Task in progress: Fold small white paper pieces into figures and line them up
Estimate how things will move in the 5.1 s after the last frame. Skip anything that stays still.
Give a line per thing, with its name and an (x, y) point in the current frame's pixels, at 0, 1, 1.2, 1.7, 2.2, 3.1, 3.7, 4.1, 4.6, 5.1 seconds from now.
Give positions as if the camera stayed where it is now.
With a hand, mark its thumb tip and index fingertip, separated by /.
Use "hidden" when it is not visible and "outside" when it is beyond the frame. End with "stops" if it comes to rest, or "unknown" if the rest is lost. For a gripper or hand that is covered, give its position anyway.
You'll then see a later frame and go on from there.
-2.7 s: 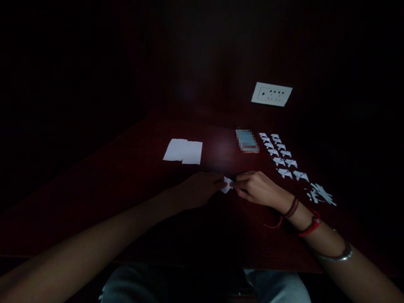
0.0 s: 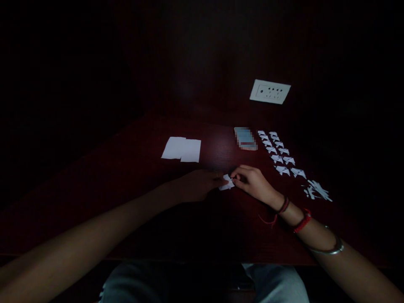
left hand: (210, 188)/(229, 183) (210, 185)/(231, 180) (215, 182)/(231, 171) (221, 197)/(229, 180) (224, 184)/(227, 178) (223, 195)/(231, 192) (210, 197)/(227, 192) stops
right hand: (236, 181)/(232, 181) (245, 180)/(236, 177) (239, 188)/(230, 181) (238, 195)/(229, 180) (239, 192)/(234, 182) (237, 193)/(228, 187) (231, 197)/(228, 194) (233, 193)/(230, 194) (231, 189)/(228, 193) (231, 189)/(228, 191)

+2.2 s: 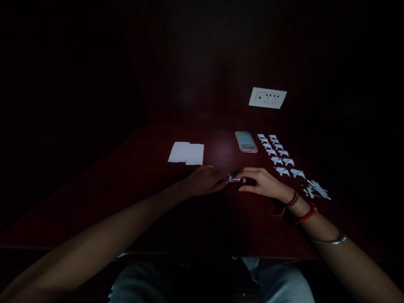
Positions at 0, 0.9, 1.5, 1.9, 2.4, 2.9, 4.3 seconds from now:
left hand: (227, 183)/(230, 177) (226, 192)/(234, 189) (215, 195)/(230, 190) (215, 195)/(232, 189) (214, 197)/(231, 191) (213, 197)/(232, 191) (212, 190)/(229, 191)
right hand: (241, 189)/(236, 181) (239, 191)/(231, 185) (234, 194)/(231, 192) (235, 190)/(233, 192) (234, 187)/(231, 191) (233, 187)/(231, 190) (246, 189)/(237, 191)

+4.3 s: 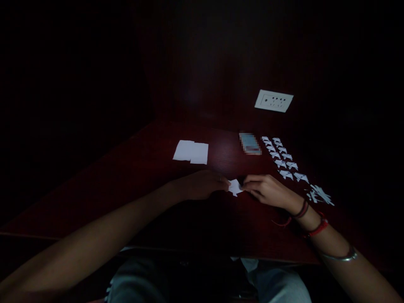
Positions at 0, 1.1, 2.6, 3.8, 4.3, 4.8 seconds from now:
right hand: (249, 190)/(241, 192) (243, 192)/(236, 191) (236, 185)/(235, 185) (245, 195)/(239, 197) (247, 186)/(239, 187) (233, 180)/(230, 175)

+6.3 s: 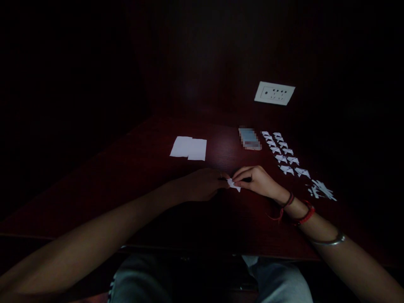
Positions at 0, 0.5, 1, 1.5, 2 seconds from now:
left hand: (218, 189)/(233, 187) (220, 190)/(235, 187) (220, 189)/(237, 187) (221, 189)/(235, 187) (218, 179)/(229, 177)
right hand: (236, 184)/(232, 185) (237, 184)/(229, 181) (237, 185)/(236, 184) (242, 185)/(240, 183) (237, 189)/(230, 172)

